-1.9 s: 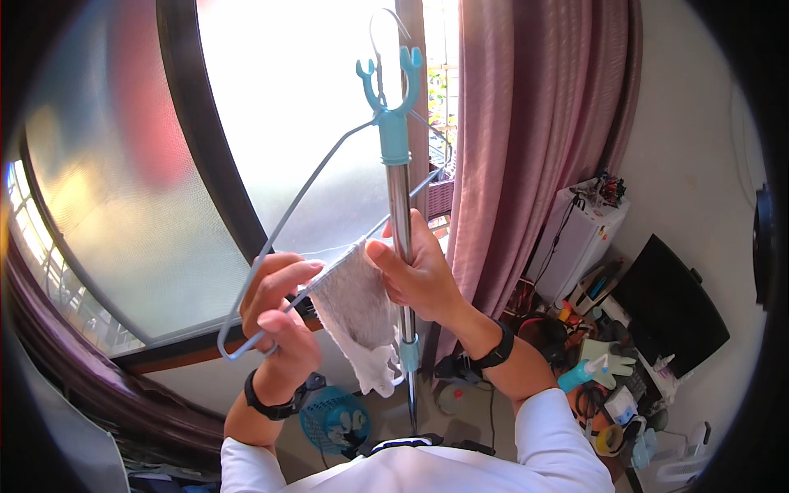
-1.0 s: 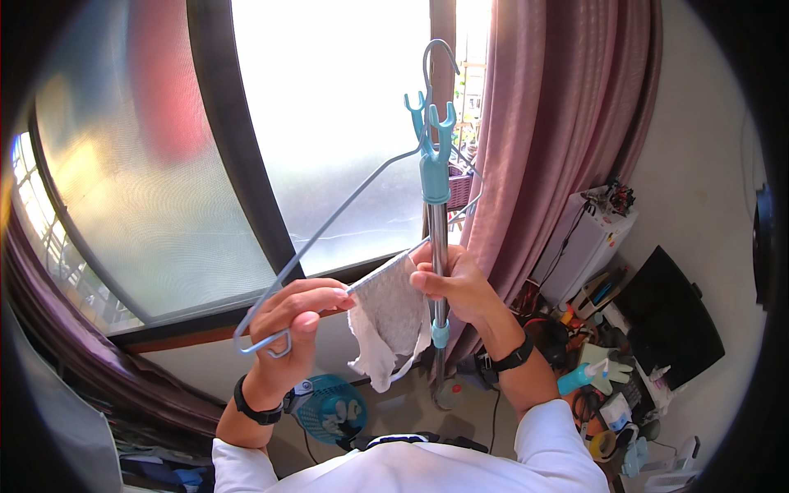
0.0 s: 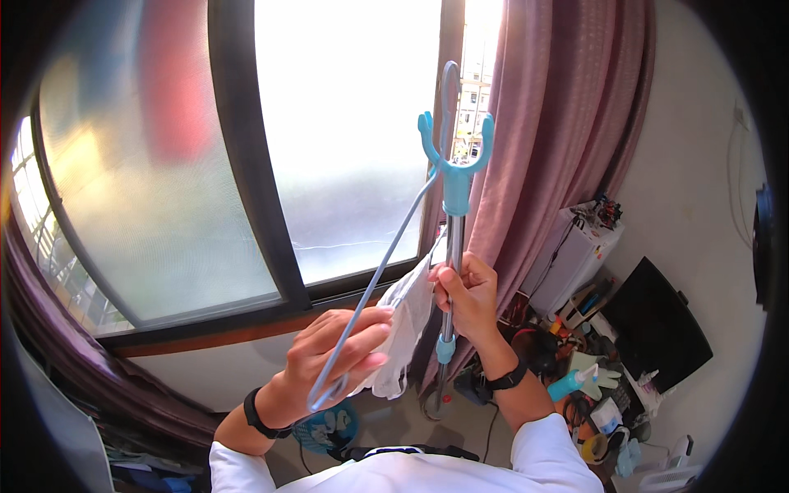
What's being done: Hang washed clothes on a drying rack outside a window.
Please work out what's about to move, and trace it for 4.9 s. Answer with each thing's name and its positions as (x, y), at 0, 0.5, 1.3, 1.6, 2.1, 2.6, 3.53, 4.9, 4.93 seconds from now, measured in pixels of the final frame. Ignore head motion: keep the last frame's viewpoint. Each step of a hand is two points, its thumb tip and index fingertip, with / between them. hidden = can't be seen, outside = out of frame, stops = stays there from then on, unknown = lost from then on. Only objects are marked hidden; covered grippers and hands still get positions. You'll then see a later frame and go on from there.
metal clothes pole with blue fork: (452, 277) (463, 226) (490, 117) (496, 115) (487, 12) outside (490, 32) (380, 345) (369, 348)
light blue wire hanger: (394, 253) (429, 124) outside outside outside outside hidden hidden hidden
light grey cloth: (401, 327) (450, 237) (487, 46) (489, 1) outside outside hidden hidden hidden
left hand: (386, 363)/(388, 327) (451, 316)/(445, 278) (504, 87)/(482, 69) (474, 134)/(458, 87) (403, 189)/(406, 152) (391, 201)/(395, 167) (397, 203)/(406, 164) outside/(297, 489) (308, 489)/(295, 483)
right hand: (441, 267)/(441, 272) (485, 148)/(468, 169) (454, 289)/(448, 294) (481, 197)/(475, 206) (487, 70)/(481, 80) (484, 15)/(475, 27) (485, 73)/(481, 85) (372, 354)/(380, 361) (365, 358)/(373, 364)

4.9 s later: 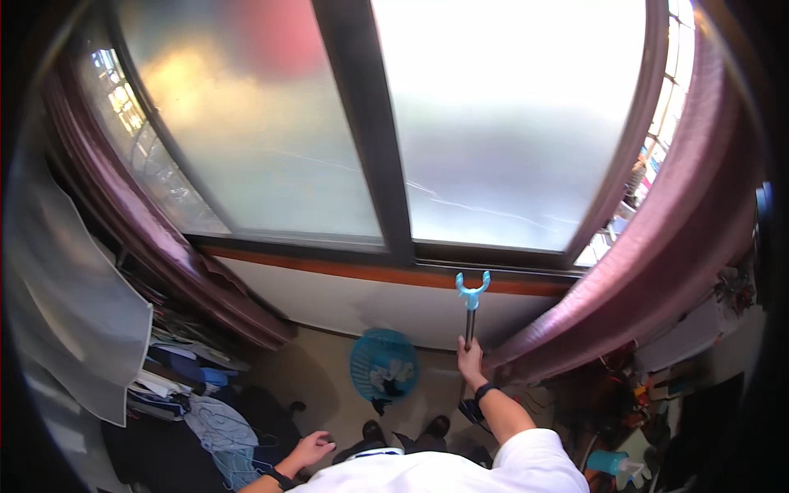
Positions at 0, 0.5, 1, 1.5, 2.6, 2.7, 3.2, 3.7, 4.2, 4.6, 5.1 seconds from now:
metal clothes pole with blue fork: (470, 329) (301, 379) (257, 369) (237, 341) (211, 252) (210, 251) (260, 271) (279, 283) (302, 296) (299, 294) (311, 297)
frosted sliding window pane: (259, 129) (259, 129) (303, 111) (307, 96) (288, 121) (288, 121) (288, 121) hidden hidden hidden hidden
clear sliding window pane: hidden (184, 153) (184, 153) (184, 153) (184, 153) (184, 153) (184, 153) (184, 153) (206, 153) (213, 136) (231, 115)
left hand: (335, 443)/(328, 430) (306, 360)/(306, 370) (258, 345)/(261, 362) (236, 319)/(240, 335) (209, 255)/(211, 258) (209, 253)/(212, 256) (187, 184)/(170, 175) (198, 211)/(190, 187) (172, 192)/(190, 191) (189, 193)/(201, 191) (199, 194)/(222, 189)
right hand: (461, 338)/(466, 346) (433, 295)/(440, 273) (522, 151)/(552, 188) (517, 183)/(559, 193) (279, 272)/(293, 243) (249, 286)/(257, 253) (250, 275)/(254, 280) (270, 284)/(275, 287) (295, 294)/(301, 294) (294, 290)/(297, 294) (305, 290)/(310, 296)

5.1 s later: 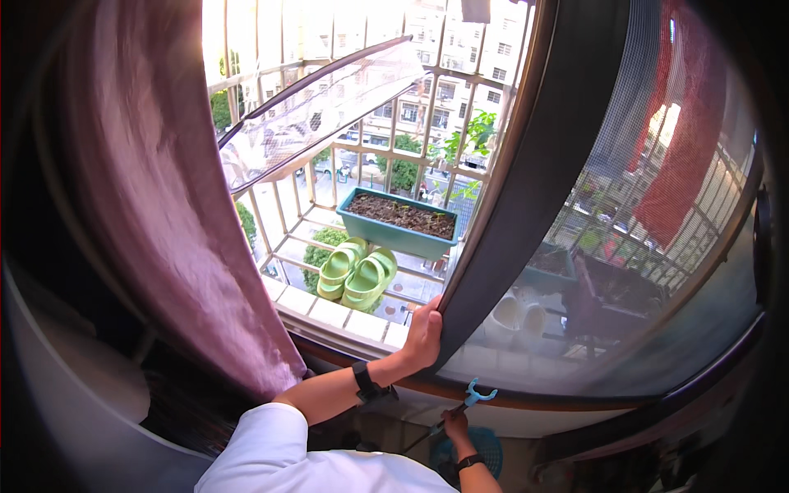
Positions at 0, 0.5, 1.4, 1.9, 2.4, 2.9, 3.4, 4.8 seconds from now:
clear sliding window pane: (549, 197) (620, 236) hidden hidden hidden hidden hidden hidden
bundle of pale small garments: hidden hidden (302, 158) (318, 163) (319, 163) (299, 146) (297, 152) (306, 161)
left hand: (435, 314)/(458, 303) (489, 341)/(489, 338) (277, 165)/(289, 133) (312, 171)/(317, 154) (307, 167)/(310, 144) (308, 134)/(315, 128) (307, 114)/(321, 131) (291, 166)/(292, 161)
right hand: (445, 410)/(445, 414) (443, 405)/(447, 406) (428, 443)/(441, 437) (392, 377)/(401, 364) (272, 191)/(274, 163) (311, 176)/(318, 126) (315, 155)/(322, 126) (322, 154)/(340, 138)

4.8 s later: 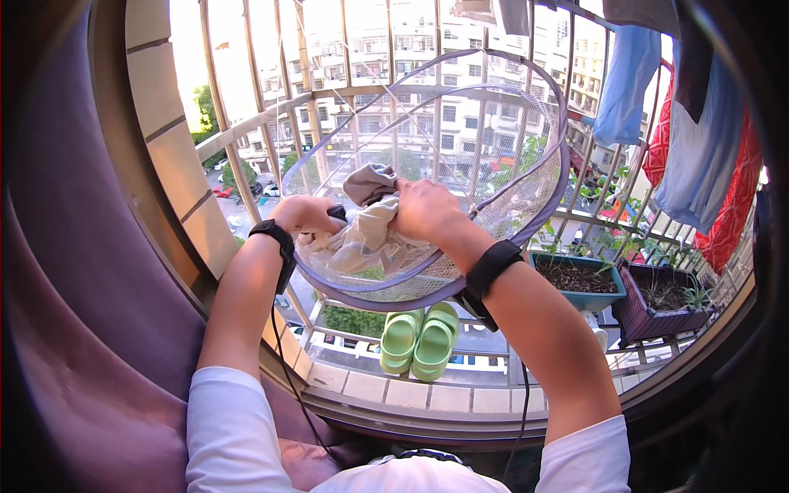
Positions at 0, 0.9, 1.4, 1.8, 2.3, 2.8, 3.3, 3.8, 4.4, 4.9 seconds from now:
bundle of pale small garments: (364, 224) (347, 110) (588, 401) (630, 491) outside hidden hidden hidden hidden hidden
left hand: (343, 233)/(335, 222) (344, 124)/(341, 57) unknown
right hand: (393, 217)/(408, 190) (350, 99)/(356, 66) (582, 456)/(648, 344) (644, 484)/(652, 456) outside unknown

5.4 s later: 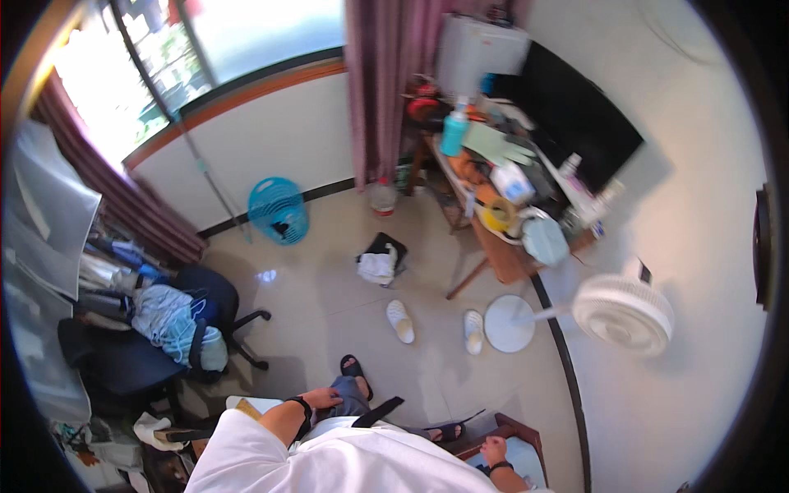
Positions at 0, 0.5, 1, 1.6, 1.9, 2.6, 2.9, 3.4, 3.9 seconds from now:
black sock: (281, 229) (281, 229) (281, 229) (281, 229) (281, 229) (282, 233) (289, 235) (220, 206) (125, 151)
bunch of white and black socks: (283, 223) (283, 223) (283, 223) (283, 223) (289, 222) (304, 228) (315, 234) (216, 179) (122, 154)
left hand: (337, 399)/(333, 390) (259, 348)/(255, 346) (245, 282)/(245, 284) (272, 228)/(263, 236) (278, 226)/(268, 233) (274, 231)/(273, 238) (279, 235)/(280, 239) (212, 212)/(216, 214) (126, 155)/(129, 154)
right hand: (481, 434)/(482, 435) (395, 277)/(398, 273) (307, 199)/(308, 197) (292, 223)/(286, 220) (294, 240)/(283, 239) (311, 231)/(302, 225) (319, 233)/(316, 229) (221, 183)/(222, 184) (127, 151)/(119, 153)

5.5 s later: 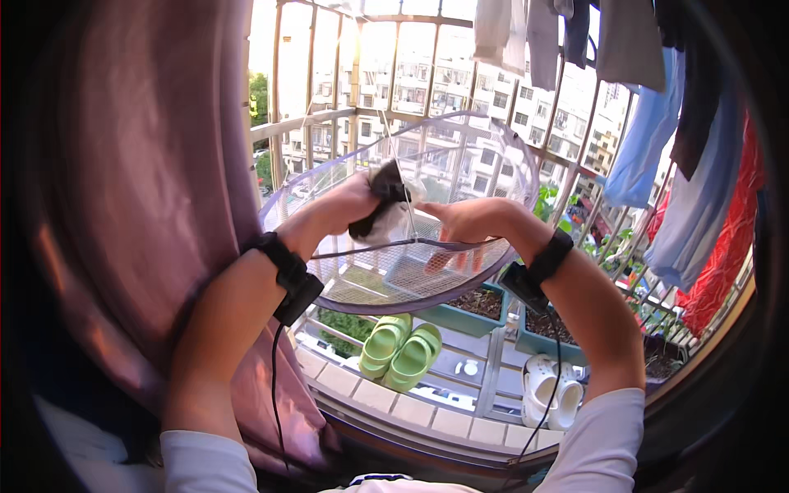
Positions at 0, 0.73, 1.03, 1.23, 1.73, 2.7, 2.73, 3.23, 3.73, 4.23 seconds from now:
black sock: (380, 197) (320, 217) (333, 208) (333, 208) (333, 208) (356, 211) (353, 212) (348, 214) hidden hidden
bunch of white and black socks: (392, 212) (433, 171) (443, 204) (449, 179) (460, 200) (453, 208) (451, 208) (445, 246) stops
left hand: (393, 190)/(395, 200) (318, 188)/(308, 183) (399, 223)/(399, 209) (400, 232)/(396, 227) (393, 195)/(384, 173) (336, 205)/(327, 182) (335, 213)/(326, 190) (319, 210)/(314, 204) (440, 407)/(431, 391) (469, 453)/(471, 449)
right hand: (431, 268)/(425, 202) (471, 147)/(462, 150) (455, 190)/(456, 190) (470, 149)/(470, 153) (483, 174)/(482, 174) (455, 187)/(458, 173) (455, 186)/(459, 172) (443, 180)/(447, 159) (568, 303)/(586, 291) (498, 489)/(518, 484)

